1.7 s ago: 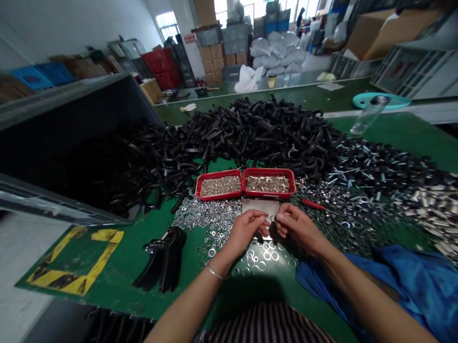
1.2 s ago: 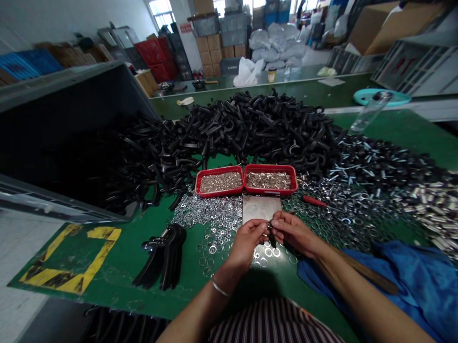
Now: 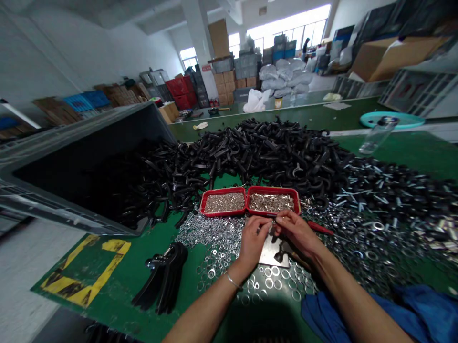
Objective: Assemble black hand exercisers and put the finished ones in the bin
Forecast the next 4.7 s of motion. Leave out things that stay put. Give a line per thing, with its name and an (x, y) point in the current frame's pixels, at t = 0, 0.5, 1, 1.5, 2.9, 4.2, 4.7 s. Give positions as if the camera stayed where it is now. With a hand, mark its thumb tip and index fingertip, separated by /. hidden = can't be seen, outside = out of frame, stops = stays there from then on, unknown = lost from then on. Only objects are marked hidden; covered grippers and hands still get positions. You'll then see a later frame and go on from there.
black hand exerciser body: hidden hidden (205, 224) (264, 244) (263, 229) (263, 230) (265, 241)
left hand: (273, 224)/(276, 222) (192, 211)/(193, 208) (207, 217)/(208, 207) (265, 234)/(264, 224) (262, 221)/(265, 222) (266, 218)/(267, 223) (261, 219)/(265, 220)
right hand: (281, 219)/(279, 217) (278, 222)/(277, 217) (276, 224)/(278, 221) (281, 229)/(284, 226) (275, 229)/(273, 227) (360, 199)/(364, 198) (276, 227)/(280, 220)

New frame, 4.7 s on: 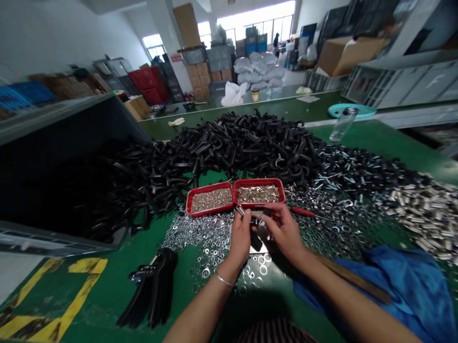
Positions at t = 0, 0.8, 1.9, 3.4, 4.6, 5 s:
wooden-handled hammer: (342, 273) hidden hidden (305, 232) (296, 233) (290, 230)
left hand: (250, 211)/(253, 212) (249, 211)/(251, 213) (243, 217)/(246, 217) (249, 192)/(250, 191) (266, 241)/(252, 210) (262, 241)/(249, 215)
right hand: (264, 216)/(267, 209) (257, 220)/(260, 228) (251, 234)/(257, 232) (308, 240)/(311, 238) (301, 243)/(293, 226) (292, 233)/(283, 220)

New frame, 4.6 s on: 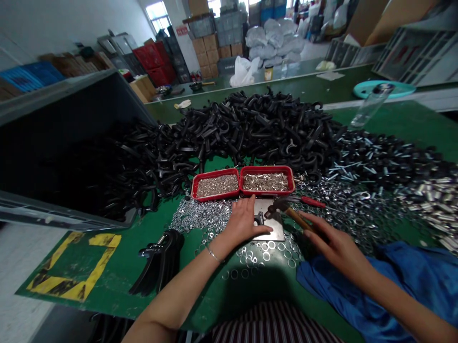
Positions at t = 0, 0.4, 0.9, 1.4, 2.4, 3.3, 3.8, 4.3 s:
black hand exerciser body: (258, 219) (257, 220) (269, 220) (275, 223) (276, 237) (274, 241) (261, 229) (260, 226)
curved black plastic handle: hidden hidden hidden hidden (255, 230) (264, 225) (255, 213) (249, 220)
wooden-handled hammer: (303, 223) (297, 220) (317, 233) stops
left hand: (270, 229)/(257, 198) (267, 229)/(254, 202) (239, 177)/(237, 169) unknown
right hand: (308, 234)/(301, 216) (299, 223)/(290, 209) (272, 200)/(270, 204) (277, 198)/(276, 204) (272, 213)/(278, 220) (272, 226)/(272, 231) (268, 197)/(267, 198) (264, 178)/(264, 180)

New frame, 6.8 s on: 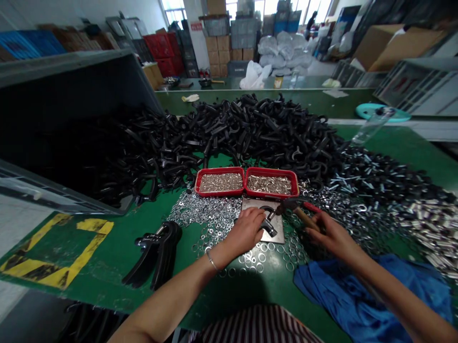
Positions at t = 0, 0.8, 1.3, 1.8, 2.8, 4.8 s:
black hand exerciser body: (268, 223) (267, 219) (263, 215) (266, 218) (266, 220) (253, 229)
wooden-handled hammer: (310, 222) (311, 231) (321, 240) (332, 251) stops
red-handled screwdriver: (315, 209) (315, 209) hidden hidden (280, 201) (310, 205)
left hand: (263, 229)/(270, 216) (267, 224)/(259, 200) (251, 217)/(251, 207) (259, 225)/(256, 209) (260, 227)/(259, 211) unknown
right hand: (307, 227)/(308, 224) (312, 238)/(301, 229) unknown

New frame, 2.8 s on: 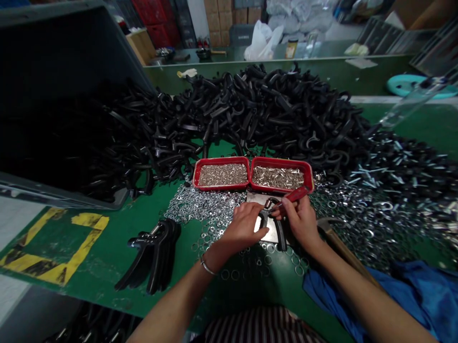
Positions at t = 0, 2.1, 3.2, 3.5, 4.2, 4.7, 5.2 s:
black hand exerciser body: (273, 219) (259, 228) (270, 225) (268, 224) (274, 223) (269, 226) (268, 226)
wooden-handled hammer: (348, 257) (348, 257) (348, 257) (348, 257) (343, 246) (350, 243) (300, 229)
red-handled screwdriver: (291, 198) (328, 203) stops
right hand: (282, 201)/(285, 200) (233, 175)/(234, 177) (273, 215)/(275, 217) (268, 218)/(270, 218) (330, 240)/(323, 230) (350, 256)/(353, 251) (305, 238)/(308, 250)

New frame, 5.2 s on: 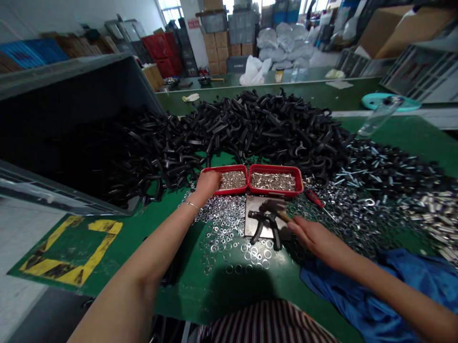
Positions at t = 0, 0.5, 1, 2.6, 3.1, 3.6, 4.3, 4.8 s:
black hand exerciser body: (265, 225) (265, 225) (267, 221) (272, 224) (260, 230) (163, 245) hidden hidden
wooden-handled hammer: (291, 221) (302, 227) (313, 223) (289, 209) hidden hidden hidden hidden
stack of black hand exercisers: (170, 271) (170, 271) (170, 271) (170, 271) (170, 271) (170, 271) (151, 260) (126, 269)
left hand: (218, 180)/(219, 182) (248, 194)/(252, 194) (266, 201)/(268, 202) (268, 225)/(265, 218) (251, 234)/(245, 233) (155, 253)/(149, 253) (145, 250)/(152, 263) (142, 270)/(149, 258)
right hand: (294, 226)/(298, 237) (301, 226)/(300, 241) (316, 225)/(308, 233) (289, 210)/(292, 218) unknown

